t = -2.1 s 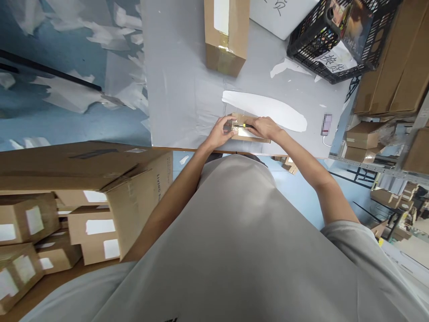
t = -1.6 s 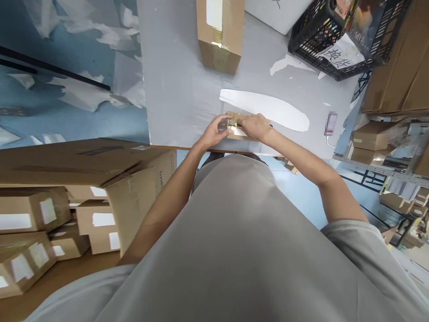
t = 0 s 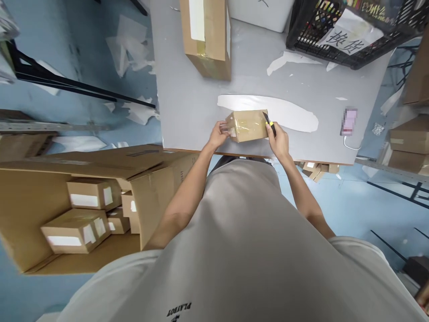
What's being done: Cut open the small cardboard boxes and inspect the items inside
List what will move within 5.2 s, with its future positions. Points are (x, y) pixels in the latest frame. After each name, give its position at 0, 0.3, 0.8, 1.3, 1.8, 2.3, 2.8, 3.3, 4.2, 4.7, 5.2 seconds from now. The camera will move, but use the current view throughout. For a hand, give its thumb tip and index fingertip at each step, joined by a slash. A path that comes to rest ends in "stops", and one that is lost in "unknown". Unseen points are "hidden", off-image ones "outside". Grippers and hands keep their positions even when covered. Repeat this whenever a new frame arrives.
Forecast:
black and yellow utility knife: (270, 123) (270, 127) (243, 136) (237, 137) (236, 135) (233, 140) (236, 145) (271, 139) (267, 132) (269, 138) (269, 137)
left hand: (234, 130)/(230, 123) (229, 123)/(229, 118) (235, 121)/(234, 117) (236, 120)/(235, 118) (235, 121)/(236, 119) (233, 125)/(235, 123) (232, 121)/(234, 120) (259, 140)/(265, 126) (261, 143)/(266, 126) (259, 147)/(268, 131) (260, 146)/(268, 131)
right hand: (269, 123)/(264, 128) (267, 128)/(264, 129) (241, 140)/(240, 137) (236, 139)/(235, 140) (234, 140)/(236, 139) (237, 145)/(238, 143) (239, 155)/(239, 150) (270, 144)/(271, 137) (266, 138)/(270, 132) (268, 144)/(269, 140) (268, 140)/(271, 135)

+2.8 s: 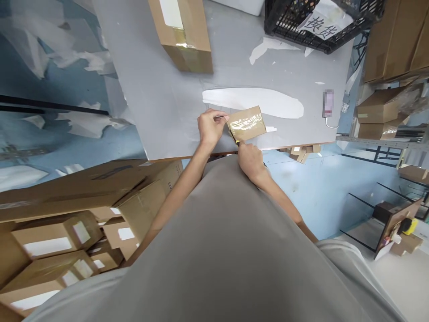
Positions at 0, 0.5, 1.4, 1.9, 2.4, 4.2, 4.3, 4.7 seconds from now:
small taped cardboard box: (247, 124) (249, 122) (248, 123) (250, 125) (250, 125) (218, 129) (216, 128) (242, 123)
black and yellow utility knife: (237, 141) (270, 130) (265, 124) (268, 129) (268, 128) (244, 131) (246, 129) (268, 117)
left hand: (227, 117)/(229, 116) (259, 133)/(262, 119) (260, 135)/(263, 118) (260, 139)/(265, 123) (260, 138)/(265, 123) (230, 140)/(218, 120) (224, 138)/(212, 118) (222, 129)/(220, 120)
right hand: (243, 151)/(240, 146) (271, 135)/(269, 128) (266, 130)/(267, 124) (269, 135)/(268, 132) (268, 132)/(268, 126) (238, 125)/(237, 127) (240, 122)/(239, 126) (266, 119)/(263, 124)

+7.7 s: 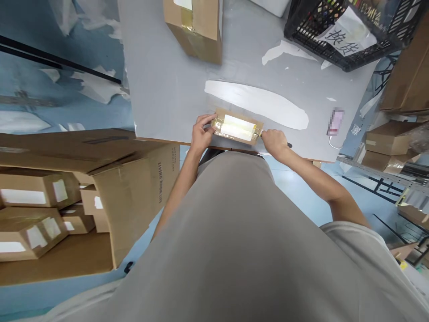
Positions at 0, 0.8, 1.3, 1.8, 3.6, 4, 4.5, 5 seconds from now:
small taped cardboard box: (237, 128) (224, 120) (243, 122) (245, 123) (244, 124) (244, 125) (244, 120) (244, 120)
black and yellow utility knife: (276, 140) (256, 136) (267, 123) (235, 135) hidden (267, 139) (267, 129) (264, 130)
left hand: (217, 127)/(218, 117) (202, 116)/(199, 108) (220, 110)/(222, 107) (227, 115)/(230, 112) (226, 114)/(227, 113) (241, 120)/(238, 110) (259, 133)/(260, 119) (260, 135)/(261, 120)
right hand: (265, 138)/(262, 139) (244, 126)/(248, 132) (261, 123)/(261, 127) (235, 137)/(239, 125) (233, 144)/(230, 138) (262, 144)/(263, 136) (263, 132)/(259, 127) (262, 135)/(258, 130)

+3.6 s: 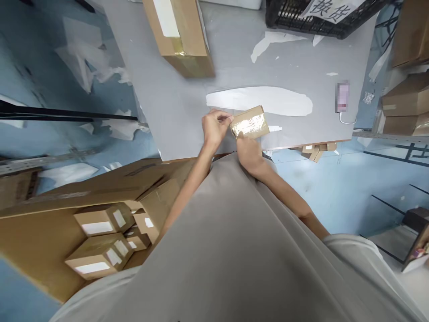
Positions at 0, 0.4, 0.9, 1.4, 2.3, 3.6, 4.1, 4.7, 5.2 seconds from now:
small taped cardboard box: (249, 123) (259, 121) (263, 117) (260, 119) (251, 127) (251, 124) (233, 126) (239, 124) (239, 130)
black and yellow utility knife: hidden (274, 132) (271, 122) (270, 124) (272, 131) (287, 121) (287, 126) stops
left hand: (231, 118)/(231, 117) (246, 120)/(241, 111) (266, 128)/(263, 114) (267, 129)/(264, 115) (270, 137)/(270, 121) (257, 140)/(249, 115) (223, 142)/(213, 126) (220, 127)/(218, 120) (228, 135)/(227, 124)
right hand: (244, 144)/(240, 140) (271, 137)/(270, 130) (269, 126)/(265, 121) (269, 128)/(264, 125) (273, 135)/(272, 132) (286, 127)/(289, 119) (253, 120)/(250, 122) (261, 122)/(261, 120) (259, 128)/(259, 116)

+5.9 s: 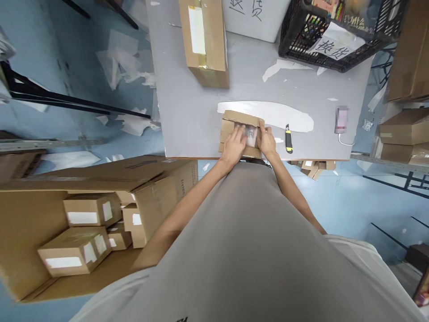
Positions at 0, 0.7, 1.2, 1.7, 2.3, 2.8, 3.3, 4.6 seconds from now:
small taped cardboard box: (242, 134) (241, 134) (244, 135) (233, 133) stops
pink illustrated packet: (248, 135) (245, 131) (243, 128) (238, 113) (231, 118) (224, 118) (238, 121) (244, 132)
white foam wrapping sheet: (249, 135) (247, 130) (244, 128) (238, 114) (232, 119) (248, 113) (260, 116) (246, 159)
left hand: (246, 141)/(249, 136) (244, 138)/(242, 133) (233, 130)/(233, 128) (229, 130)/(223, 125) (249, 149)/(235, 124) (217, 124)/(214, 126) (232, 125)/(226, 117) (230, 129)/(237, 128)
right hand: (259, 137)/(259, 121) (260, 135)/(258, 121) (260, 131)/(259, 121) (268, 117)/(261, 115) (238, 126)/(239, 123) (268, 119)/(268, 119) (245, 131)/(246, 136) (252, 128)/(251, 123)

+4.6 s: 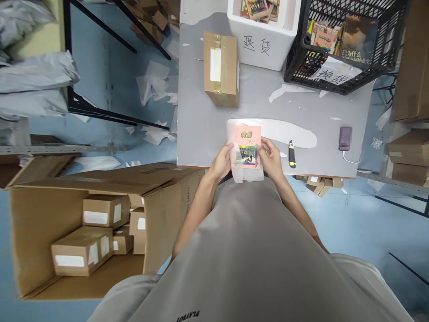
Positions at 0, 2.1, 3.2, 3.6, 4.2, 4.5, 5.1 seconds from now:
pink illustrated packet: (247, 147) (266, 144) (269, 152) (310, 147) (328, 148) (327, 145) (304, 140)
white foam wrapping sheet: (247, 172) hidden hidden (243, 149) stops
right hand: (254, 144)/(254, 139) (274, 144)/(279, 144) (277, 149)/(280, 149) (322, 144)/(318, 141) (336, 138)/(340, 131) (339, 135)/(337, 130) (315, 141)/(306, 139)

